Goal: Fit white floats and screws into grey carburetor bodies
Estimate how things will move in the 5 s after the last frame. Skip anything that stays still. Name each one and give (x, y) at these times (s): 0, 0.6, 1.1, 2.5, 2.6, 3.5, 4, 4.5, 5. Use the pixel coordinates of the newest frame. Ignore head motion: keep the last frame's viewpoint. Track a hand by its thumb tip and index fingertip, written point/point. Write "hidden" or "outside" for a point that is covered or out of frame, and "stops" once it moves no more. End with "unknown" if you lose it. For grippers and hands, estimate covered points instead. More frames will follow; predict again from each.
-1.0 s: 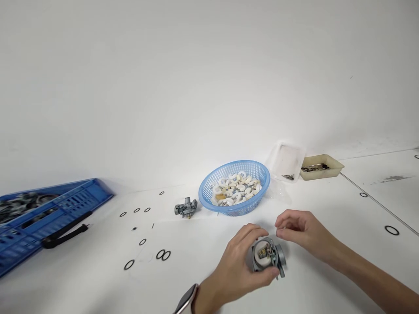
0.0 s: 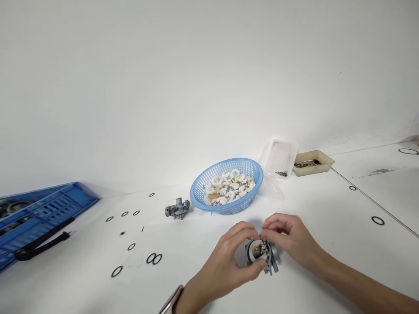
left hand: (260, 257)/(262, 244) (261, 258)/(261, 245) (261, 258)/(263, 244) (261, 257)/(261, 246) (261, 257)/(261, 246) (256, 242)/(263, 243) (253, 244)/(261, 246) (258, 250)/(264, 244) (261, 254)/(262, 244)
right hand: (261, 231)/(264, 234) (262, 230)/(261, 237) (267, 256)/(259, 239) (266, 235)/(271, 246) (267, 235)/(272, 247) (269, 233)/(273, 250) (266, 242)/(267, 253) (265, 241)/(266, 250) (264, 232)/(267, 241)

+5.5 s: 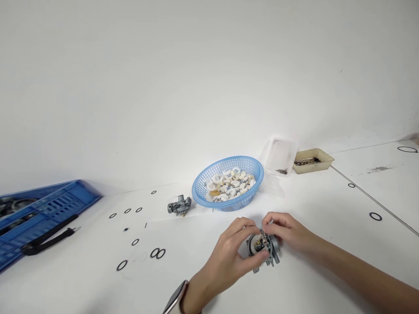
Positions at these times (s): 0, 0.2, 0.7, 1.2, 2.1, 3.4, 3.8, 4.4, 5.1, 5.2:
right hand: (263, 228)/(268, 235) (263, 228)/(269, 234) (263, 228)/(268, 235) (262, 230)/(268, 235) (269, 218)/(274, 225) unknown

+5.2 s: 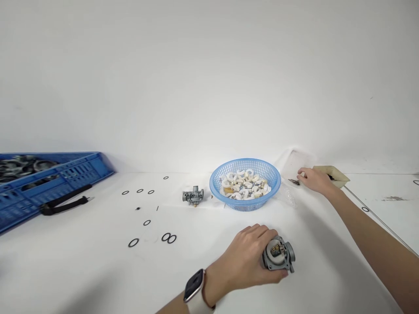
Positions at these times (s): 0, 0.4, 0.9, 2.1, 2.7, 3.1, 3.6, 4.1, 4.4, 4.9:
small metal pin: hidden hidden hidden hidden (288, 220) (277, 237) (287, 233) (283, 236) (283, 236) (279, 238)
left hand: (284, 279)/(279, 241) (283, 276)/(278, 247) (283, 273)/(280, 247) (288, 285)/(272, 252) (285, 251)/(279, 226) (274, 237)/(279, 245) (278, 260)/(283, 245) (283, 255)/(282, 244) (281, 255)/(280, 243) (285, 255)/(280, 242)
right hand: (300, 176)/(299, 178) (290, 219)/(289, 216) (287, 261)/(293, 249) (294, 182)/(295, 177) (295, 218)/(304, 223) (281, 235)/(284, 244) (286, 227)/(292, 234) (282, 234)/(288, 240) (282, 234)/(287, 240) (278, 234)/(280, 239)

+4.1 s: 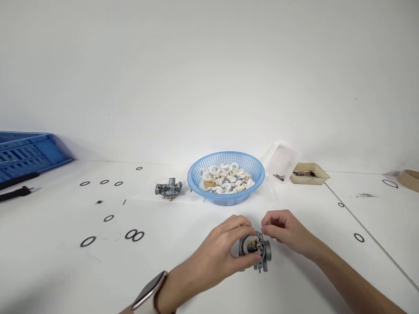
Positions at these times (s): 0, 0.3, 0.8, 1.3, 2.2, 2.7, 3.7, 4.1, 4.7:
grey carburetor body: (255, 250) (256, 250) (255, 251) (255, 251) (256, 249) (256, 249) (306, 219) (372, 212) (369, 218)
left hand: (259, 253)/(259, 242) (257, 253)/(257, 240) (261, 253)/(258, 240) (265, 252)/(255, 240) (267, 253)/(256, 240) (267, 255)/(257, 240) (178, 194)/(172, 178) (170, 191)/(167, 183) (163, 176)/(155, 193)
right hand: (260, 231)/(266, 237) (260, 231)/(265, 237) (256, 231)/(258, 236) (261, 251)/(256, 237) (263, 250)/(258, 248) (262, 251)/(259, 248) (305, 216)/(298, 200) (364, 204)/(367, 200) (350, 194)/(350, 177)

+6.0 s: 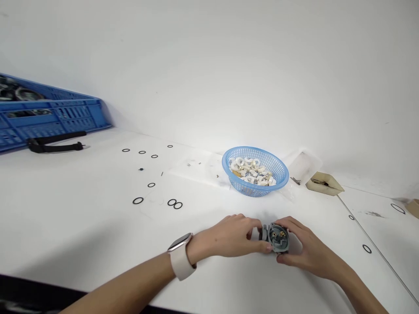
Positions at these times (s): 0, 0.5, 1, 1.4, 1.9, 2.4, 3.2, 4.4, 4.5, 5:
grey carburetor body: (276, 238) (276, 240) (277, 244) (276, 241) (280, 244) (277, 238) (277, 238) (285, 238) (288, 236) (281, 234)
white plastic float: hidden hidden hidden (256, 170) (278, 216) (275, 237) (275, 239) (282, 237) (285, 237) (282, 231)
left hand: (273, 248)/(260, 241) (274, 277)/(284, 225) (276, 273)/(283, 235) (284, 270)/(283, 223) (289, 228)/(281, 206) (277, 245)/(280, 230) (278, 251)/(277, 231) (286, 242)/(291, 227) (287, 241)/(293, 229) (283, 240)/(291, 237)
right hand: (280, 256)/(271, 228) (290, 189)/(282, 179) (252, 176)/(252, 172) (253, 174)/(254, 174) (283, 225)/(285, 227) (309, 182)/(306, 186) (294, 183)/(295, 178) (287, 229)/(291, 239) (283, 230)/(287, 241) (280, 245)/(286, 252)

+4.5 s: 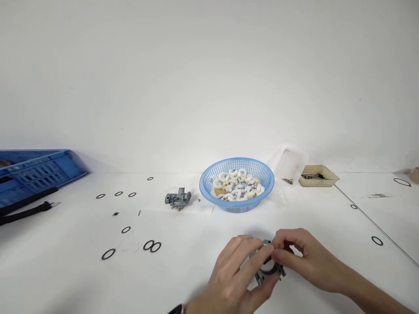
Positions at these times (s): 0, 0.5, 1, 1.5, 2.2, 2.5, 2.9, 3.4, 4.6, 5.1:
white plastic float: (267, 264) (264, 256) (266, 260) (264, 255) stops
left hand: (271, 268)/(275, 252) (267, 266)/(275, 262) (271, 268)/(274, 250) (269, 262)/(269, 246) (270, 261)/(270, 246) (270, 260)/(269, 247) (269, 259)/(270, 246) (270, 261)/(270, 248) (268, 261)/(269, 249) (272, 262)/(270, 247)
right hand: (268, 252)/(276, 264) (267, 273)/(276, 280) (271, 257)/(275, 251) (268, 240)/(273, 239) (267, 238)/(272, 239) (268, 237)/(273, 242) (269, 241)/(272, 246) (273, 259)/(274, 248) (273, 261)/(274, 254) (271, 269)/(270, 253)

